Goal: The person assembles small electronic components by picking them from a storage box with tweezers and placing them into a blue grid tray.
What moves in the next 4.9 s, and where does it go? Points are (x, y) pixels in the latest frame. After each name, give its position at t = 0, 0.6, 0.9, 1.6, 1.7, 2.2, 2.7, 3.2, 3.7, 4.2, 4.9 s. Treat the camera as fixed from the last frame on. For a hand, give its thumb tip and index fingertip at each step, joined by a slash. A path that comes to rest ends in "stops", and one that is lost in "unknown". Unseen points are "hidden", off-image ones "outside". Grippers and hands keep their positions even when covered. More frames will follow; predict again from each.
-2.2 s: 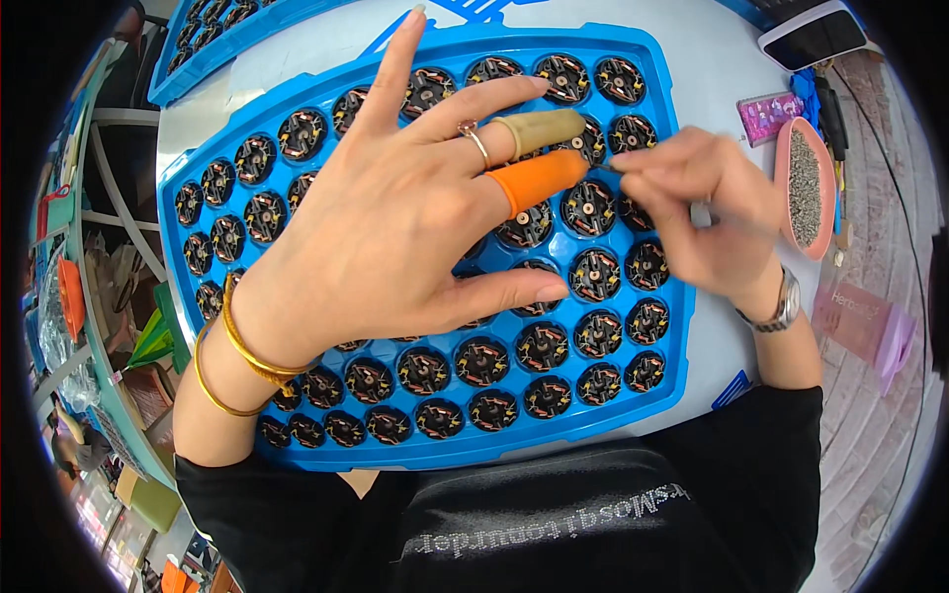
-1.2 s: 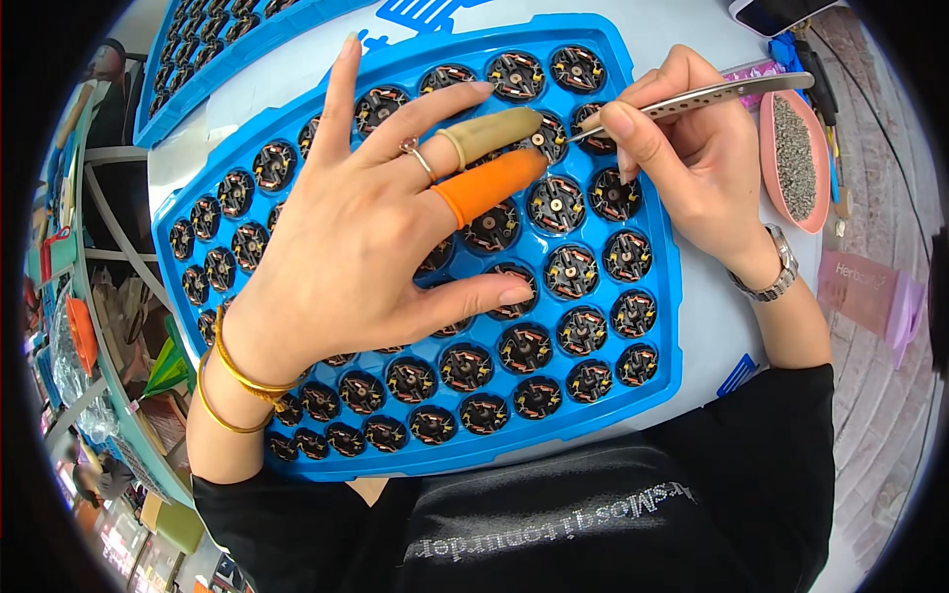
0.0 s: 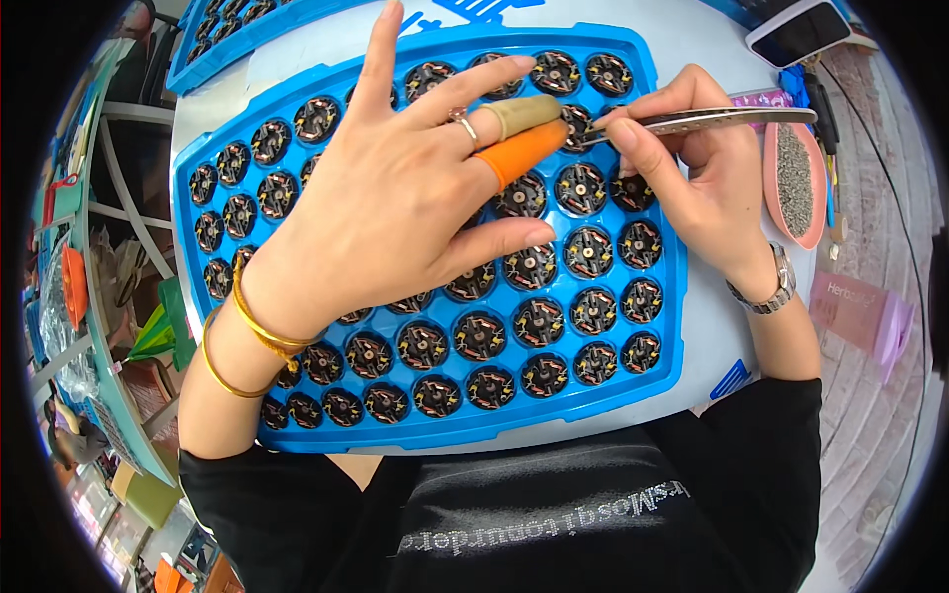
metal tweezers: (700, 119) (695, 117) (691, 99) (691, 94) (674, 72) (686, 89) (682, 83) (648, 70) (680, 82) (714, 86) (721, 171)
left hand: (550, 240)/(529, 138) (538, 250)/(541, 138) (531, 256)/(537, 142) unknown
right hand: (616, 132)/(633, 117) (627, 128)/(636, 120) (619, 126)/(622, 117) (607, 119)/(614, 105) (602, 123)/(605, 98) (628, 112)/(630, 102) (622, 110)/(626, 105) (673, 137)/(664, 107) (625, 108)/(624, 106) (673, 97)/(666, 98) (648, 182)/(670, 174)

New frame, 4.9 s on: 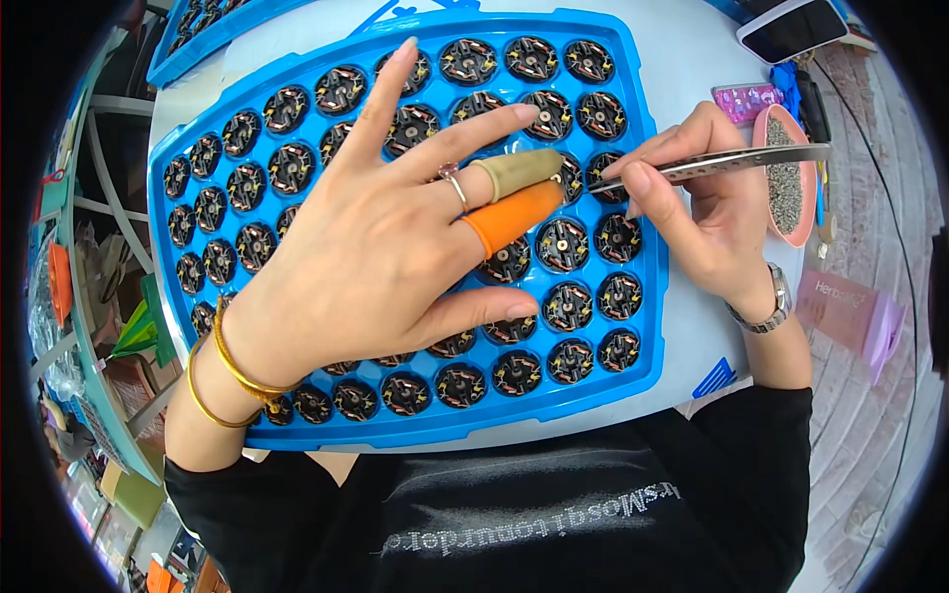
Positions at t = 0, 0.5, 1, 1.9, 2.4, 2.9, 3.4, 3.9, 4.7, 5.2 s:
metal tweezers: (709, 165) (702, 162) (687, 152) (700, 173) (699, 169) (698, 166) (715, 223) (709, 240) (696, 222) (659, 368)
left hand: (530, 319)/(523, 199) (532, 349)/(532, 212) (538, 359)/(538, 223) (532, 355)/(531, 217) unknown
right hand: (630, 174)/(655, 166) (634, 172)/(642, 158) (624, 169)/(646, 163) (638, 183)/(656, 173) (634, 176)/(660, 175) (624, 179)/(649, 176) (645, 236)/(657, 222) (635, 247)/(665, 236) (626, 245)/(657, 232) (611, 309)/(622, 313)

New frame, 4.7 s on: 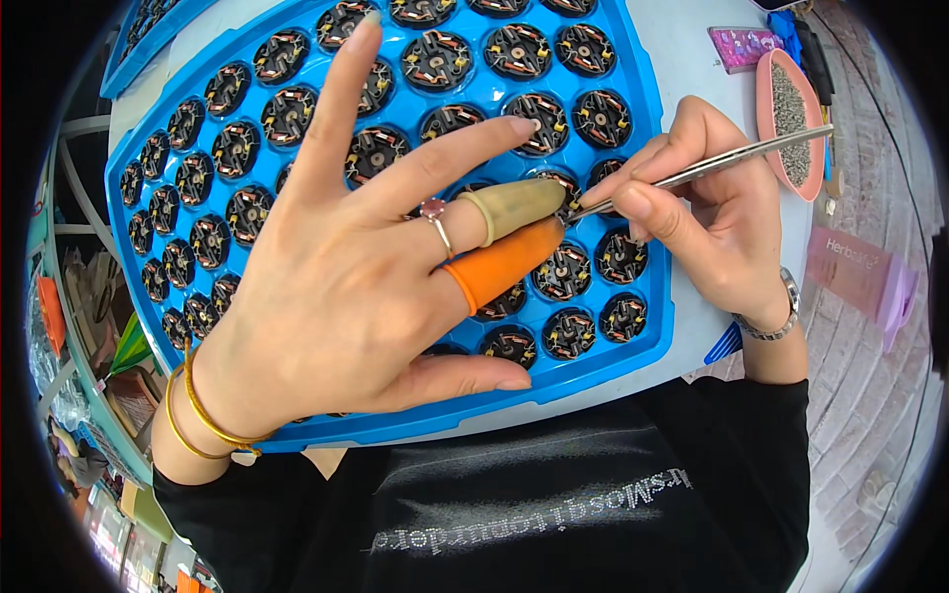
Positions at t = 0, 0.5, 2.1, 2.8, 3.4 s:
metal tweezers: (700, 169) (664, 344) (713, 176) stops
left hand: (543, 394)/(539, 241) (537, 389)/(537, 242) (503, 377)/(508, 236) unknown
right hand: (617, 198)/(654, 182) (605, 275)/(617, 280) (627, 197)/(655, 179) (626, 196)/(655, 178) (619, 196)/(650, 184)

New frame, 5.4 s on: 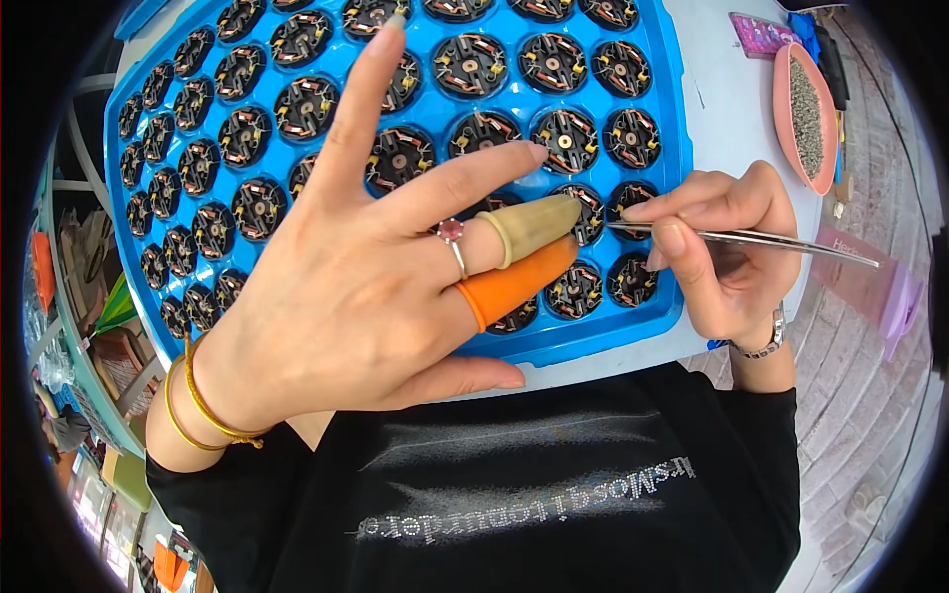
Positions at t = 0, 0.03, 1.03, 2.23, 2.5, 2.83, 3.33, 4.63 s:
metal tweezers: (741, 237) (741, 237) (736, 231) (730, 258) (728, 242) (734, 228) (737, 167) (709, 124)
blue grid tray of round black components: (397, 126) (397, 126) (397, 126) (397, 126) (397, 126) (397, 126) hidden (398, 63)
left hand: (540, 398)/(554, 257) (541, 400)/(554, 258) (532, 412)/(548, 264) (531, 405)/(539, 265) (514, 391)/(536, 260) (506, 372)/(538, 257) unknown
right hand: (650, 232)/(671, 221) (654, 228)/(674, 217) (644, 233)/(665, 222) (646, 256)/(686, 245) (636, 241)/(684, 234) (649, 232)/(689, 224) (682, 169)/(699, 159) (637, 130)/(655, 126)

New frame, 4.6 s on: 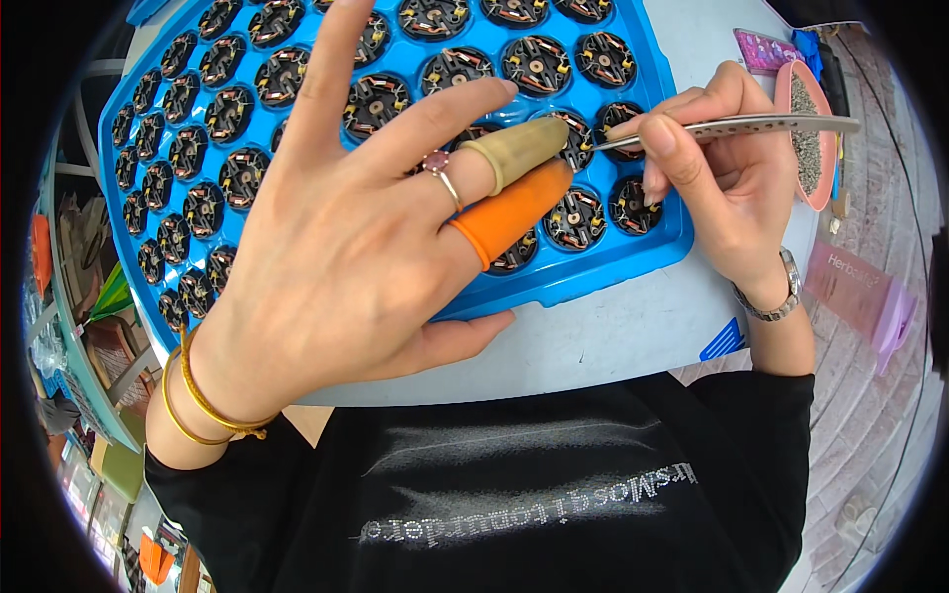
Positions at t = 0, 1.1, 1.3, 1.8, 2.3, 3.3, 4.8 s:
metal tweezers: (724, 127) (765, 204) (767, 216) (760, 211) (765, 196) (765, 252) (742, 214)
right hand: (655, 130)/(671, 128) (683, 207)/(713, 200) (671, 225)/(686, 213) (664, 220)/(701, 209) (678, 196)/(708, 191) (652, 240)/(700, 233) (639, 226)/(683, 211)

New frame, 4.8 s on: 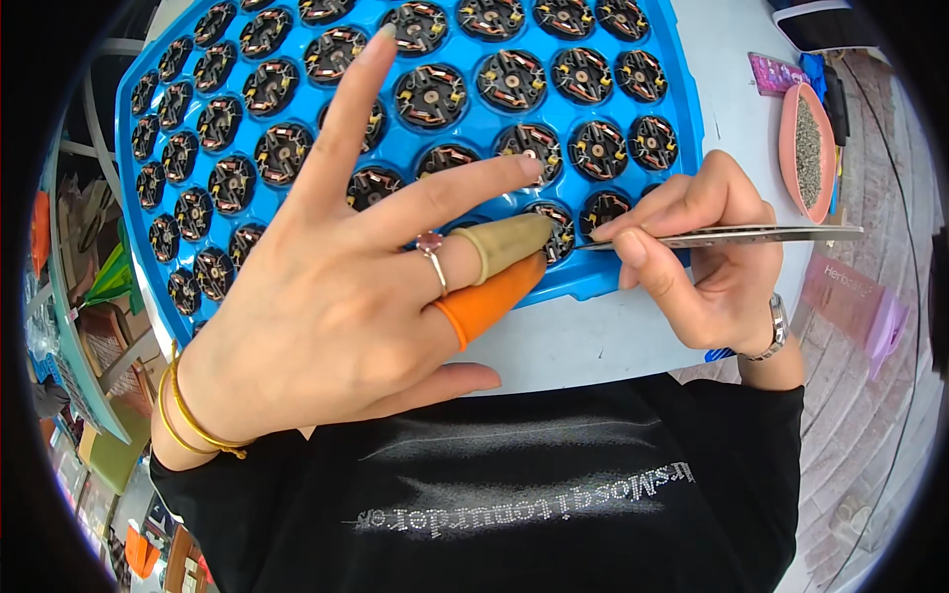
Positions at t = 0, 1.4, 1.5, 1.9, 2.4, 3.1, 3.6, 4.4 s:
metal tweezers: (718, 237) (707, 293) (686, 339) (711, 237) (723, 191) (682, 128) (664, 116) (696, 156)
left hand: (480, 372)/(542, 259) (511, 379)/(545, 266) (508, 374)/(542, 259) (516, 373)/(543, 257) (498, 373)/(516, 248) (475, 342)/(483, 213) (474, 342)/(495, 212) (480, 358)/(494, 224)
right hand: (620, 246)/(662, 233) (598, 278)/(640, 258) (598, 294)/(646, 302) (617, 247)/(637, 242) (631, 212)/(672, 199) (593, 144)/(638, 136) (581, 151)/(616, 135) (602, 174)/(644, 162)

